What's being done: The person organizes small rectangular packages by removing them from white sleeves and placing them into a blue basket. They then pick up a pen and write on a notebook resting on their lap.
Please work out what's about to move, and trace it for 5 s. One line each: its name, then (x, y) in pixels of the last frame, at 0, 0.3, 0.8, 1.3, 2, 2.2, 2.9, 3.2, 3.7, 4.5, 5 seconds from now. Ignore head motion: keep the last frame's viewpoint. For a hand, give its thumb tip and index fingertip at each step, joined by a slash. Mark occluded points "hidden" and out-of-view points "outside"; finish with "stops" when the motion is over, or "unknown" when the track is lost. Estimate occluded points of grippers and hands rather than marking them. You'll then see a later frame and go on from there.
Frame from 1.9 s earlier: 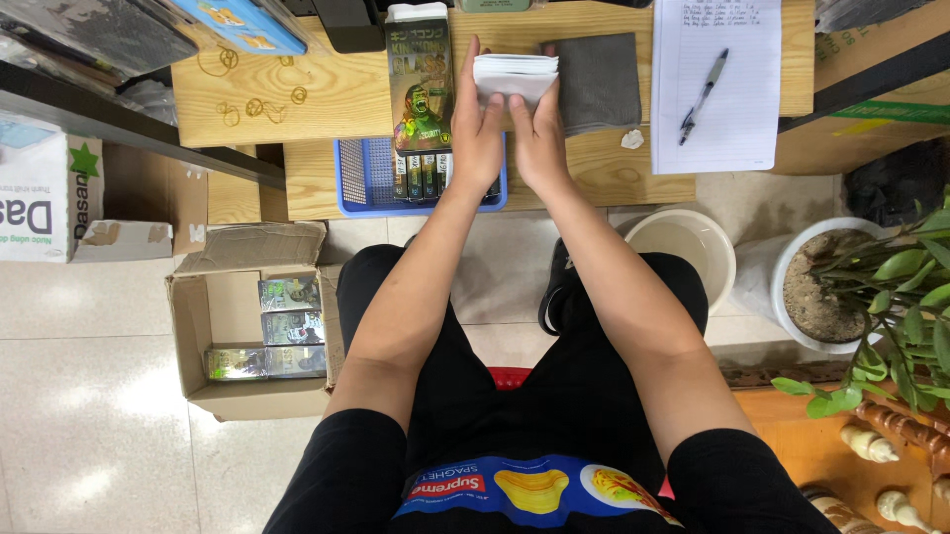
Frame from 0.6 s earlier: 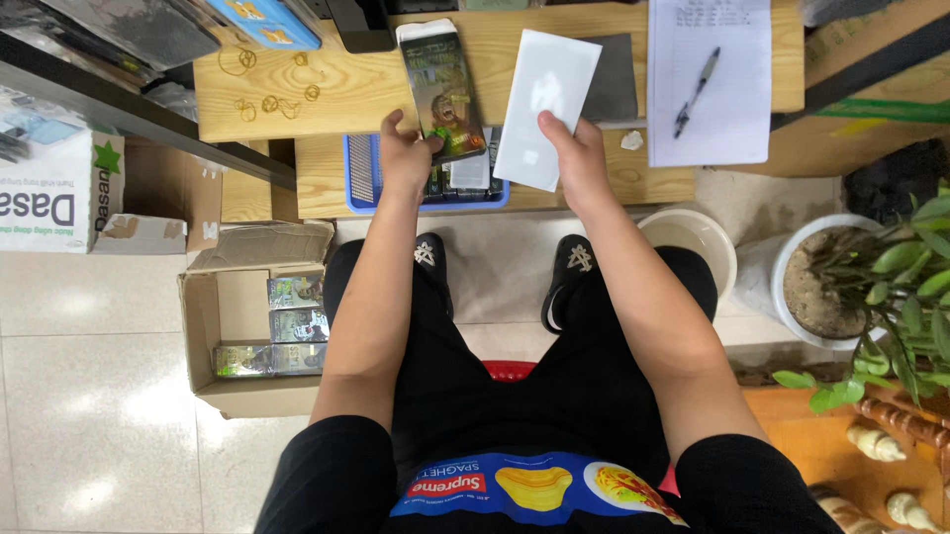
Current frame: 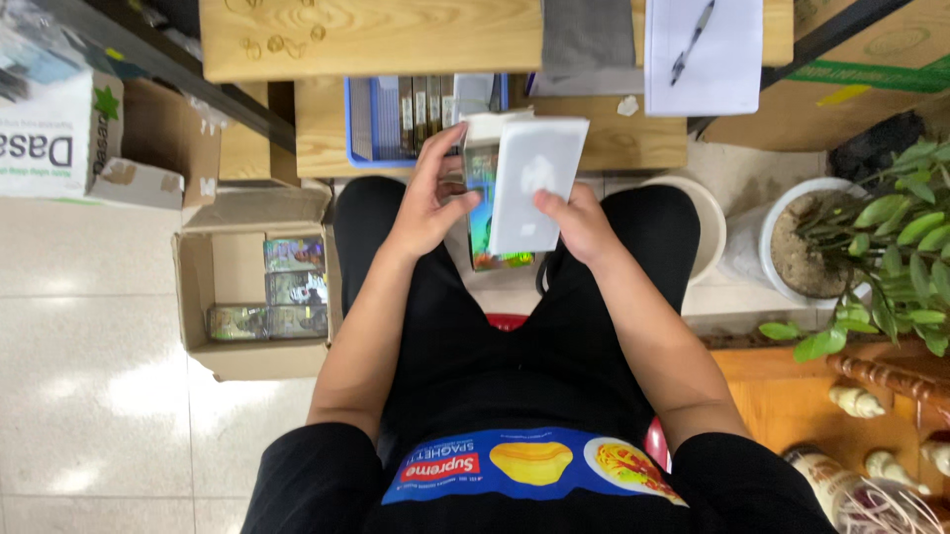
stack of white sleeves: (536, 184) (550, 250) (601, 268) (552, 307) (507, 329) (506, 323) hidden hidden hidden hidden hidden
holographic King Kong Glass box: (493, 193) (485, 248) (513, 342) (506, 357) (503, 350) (498, 347) (493, 355) (493, 358) (491, 352) (510, 292) (471, 193)
left hand: (477, 199)/(463, 134) (488, 256)/(481, 217) (502, 336)/(490, 302) (511, 352)/(491, 319) (495, 355)/(469, 321) (494, 346)/(473, 297) (482, 328)/(465, 314) (482, 325)/(492, 316) (485, 322)/(490, 317) (501, 308)/(492, 257) (458, 207)/(452, 171)
right hand: (535, 198)/(529, 204) (545, 274)/(542, 260) (561, 306)/(582, 264) (522, 351)/(548, 279) (527, 350)/(539, 323) (529, 348)/(552, 315) (525, 335)/(544, 320) (531, 326)/(527, 317) (517, 330)/(515, 313) (547, 255)/(551, 245) (664, 110)/(670, 87)

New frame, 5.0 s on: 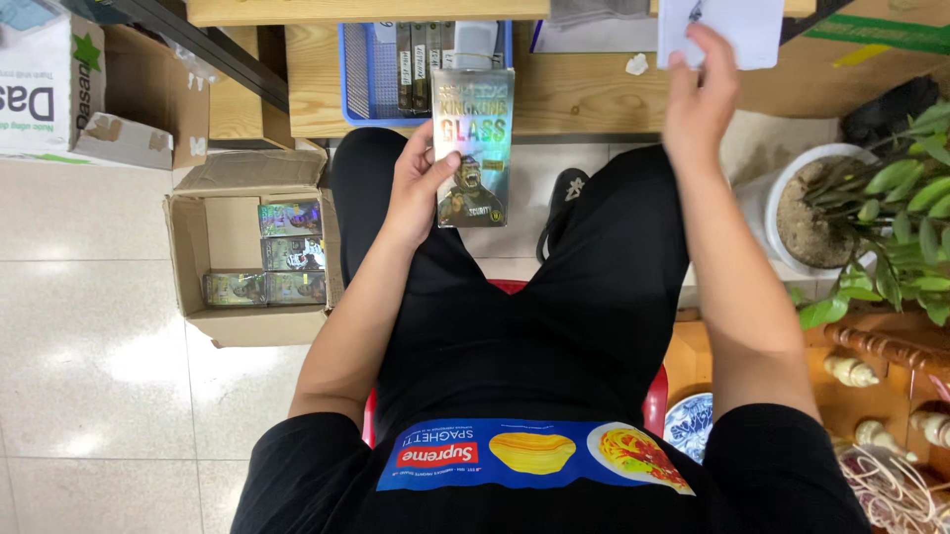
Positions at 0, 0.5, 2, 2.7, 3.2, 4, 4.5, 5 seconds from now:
stack of white sleeves: hidden hidden hidden hidden hidden hidden (502, 285) (501, 304)
holographic King Kong Glass box: (472, 148) (458, 126) (485, 13) (527, 143) (488, 246) (496, 269) (494, 291) (492, 308)
black and clear pen: (696, 12) hidden (686, 101) (631, 125) (570, 254) (592, 257) (597, 303) (599, 358)
white lined notebook: (727, 21) (727, 21) outside (703, 95) stops
left hand: (458, 164)/(452, 126) (435, 136)/(436, 105) (453, 22)/outside (494, 157)/(504, 118) (459, 243)/(482, 204) (512, 304)/(476, 242) (509, 322)/(486, 267) (515, 329)/(471, 278)
right hand: (678, 62)/(685, 37) (695, 3)/(704, 2) (713, 46)/(705, 54) (607, 137)/(620, 105) (543, 247)/(533, 233) (540, 264)/(538, 241) (543, 282)/(530, 276) (535, 329)/(533, 304)

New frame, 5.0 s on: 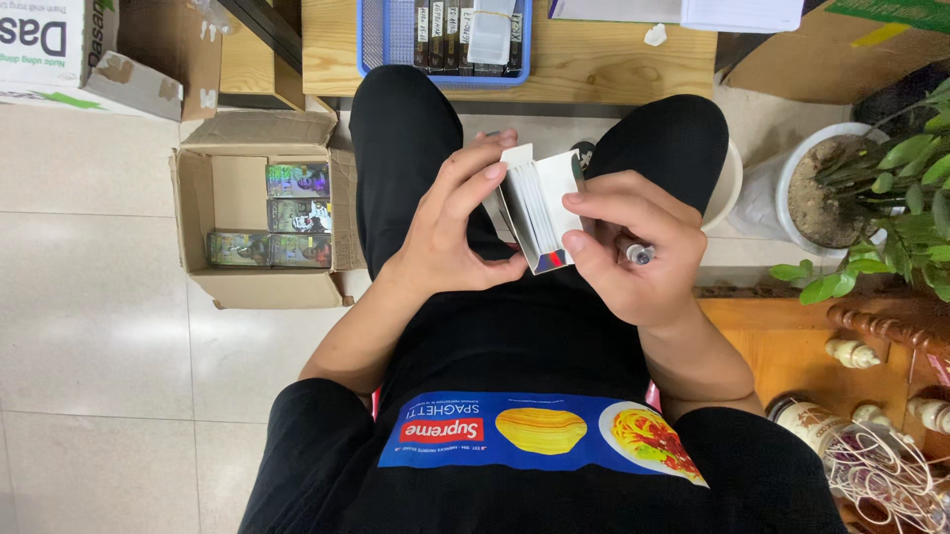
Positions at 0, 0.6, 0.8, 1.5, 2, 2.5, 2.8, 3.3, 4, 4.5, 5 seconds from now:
holographic King Kong Glass box: (524, 212) (518, 189) (516, 185) (516, 166) (542, 173) outside outside outside outside outside hidden
black and clear pen: (635, 252) (602, 229) (592, 233) (574, 233) (637, 146) (748, 98) (723, 74) (754, 66) (625, 234) (700, 244) (675, 259)
white lined notebook: (741, 12) (741, 12) (741, 12) (741, 12) (741, 12) (741, 12) outside outside (603, 26) (513, 140) (557, 239)
left hand: (541, 248)/(508, 170) (543, 235)/(514, 155) (543, 224)/(516, 158) (547, 208)/(528, 151) (515, 180)/(511, 119) outside outside outside (542, 114)/(542, 88) (506, 193)/(502, 146) (524, 272)/(528, 219)
right hand: (568, 231)/(568, 203) (549, 205)/(556, 184) (549, 198)/(551, 183) (536, 208)/(539, 166) (584, 149)/(581, 125) (768, 26)/(748, 54) (750, 15)/(735, 26) (757, 29)/(777, 39) (605, 214)/(622, 208) (714, 219)/(679, 227) (750, 234)/(677, 274)

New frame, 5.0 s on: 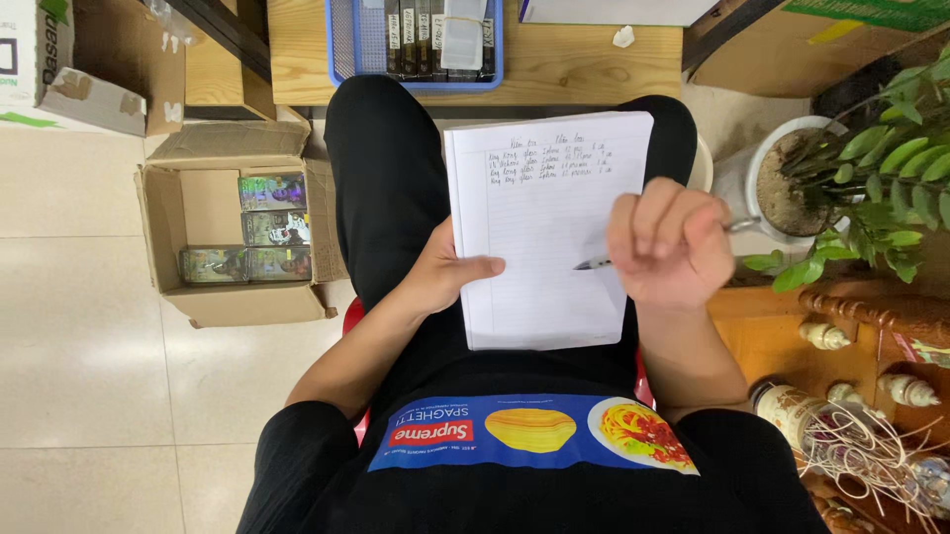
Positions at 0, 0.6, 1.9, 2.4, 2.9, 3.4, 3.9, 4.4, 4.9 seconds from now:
black and clear pen: (661, 245) (618, 231) (579, 263) (580, 265) (584, 269) (582, 265) (593, 266) stops
white lined notebook: (546, 228) (553, 236) (549, 246) stops
left hand: (511, 267)/(512, 213) (512, 274)/(520, 237) (509, 286)/(517, 261) (509, 288)/(517, 264) (507, 289)/(513, 267) (509, 290)/(514, 270) (511, 289)/(518, 267) stops
right hand: (732, 216)/(663, 260) (555, 210)/(584, 216) (528, 224)/(531, 238) (530, 226)/(534, 240) (532, 224)/(541, 247) (533, 226)/(539, 242) (542, 223)/(549, 246) (545, 220)/(551, 245) (548, 220)/(558, 250)

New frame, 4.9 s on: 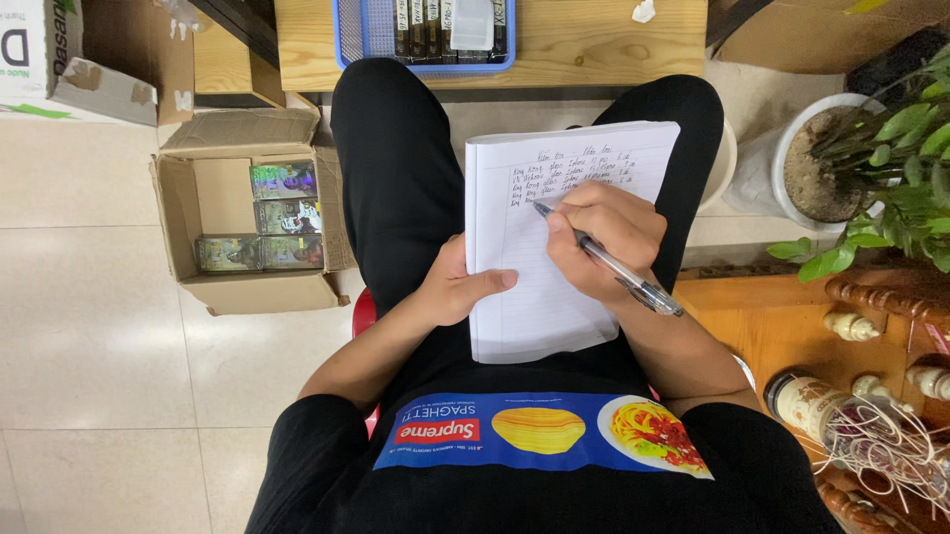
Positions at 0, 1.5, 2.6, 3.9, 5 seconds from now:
black and clear pen: (609, 258) (615, 259) (619, 259) (629, 257) (645, 256)
right hand: (555, 209)/(566, 241) (565, 210)/(574, 241) (571, 205)/(583, 244) (581, 204)/(591, 243) (590, 203)/(601, 243)

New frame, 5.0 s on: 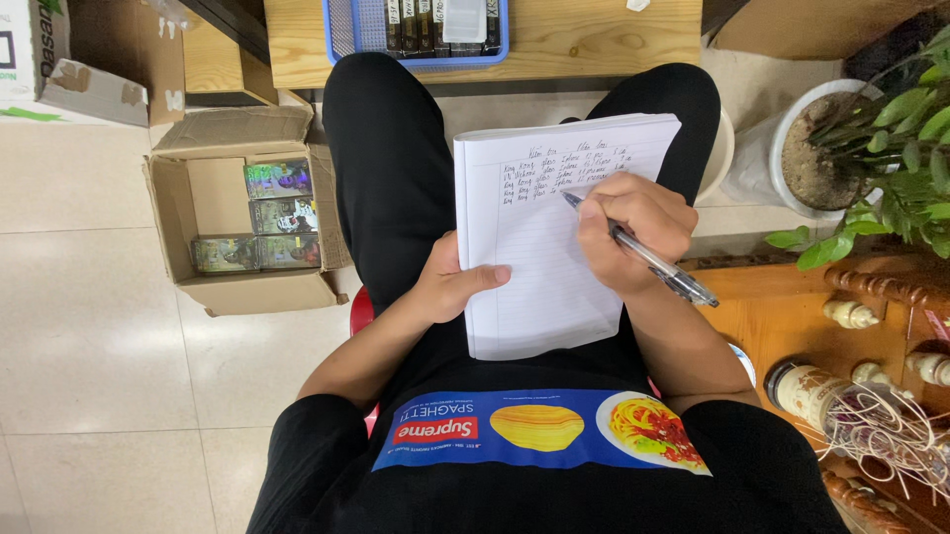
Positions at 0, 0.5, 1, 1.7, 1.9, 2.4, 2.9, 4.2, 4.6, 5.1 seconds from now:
right hand: (583, 197)/(595, 237) (579, 194)/(590, 232) (585, 194)/(593, 234) (596, 189)/(609, 230) (592, 193)/(604, 231) (594, 187)/(601, 227) (598, 188)/(608, 223) (602, 187)/(605, 226) (606, 187)/(612, 226) (606, 188)/(613, 226)

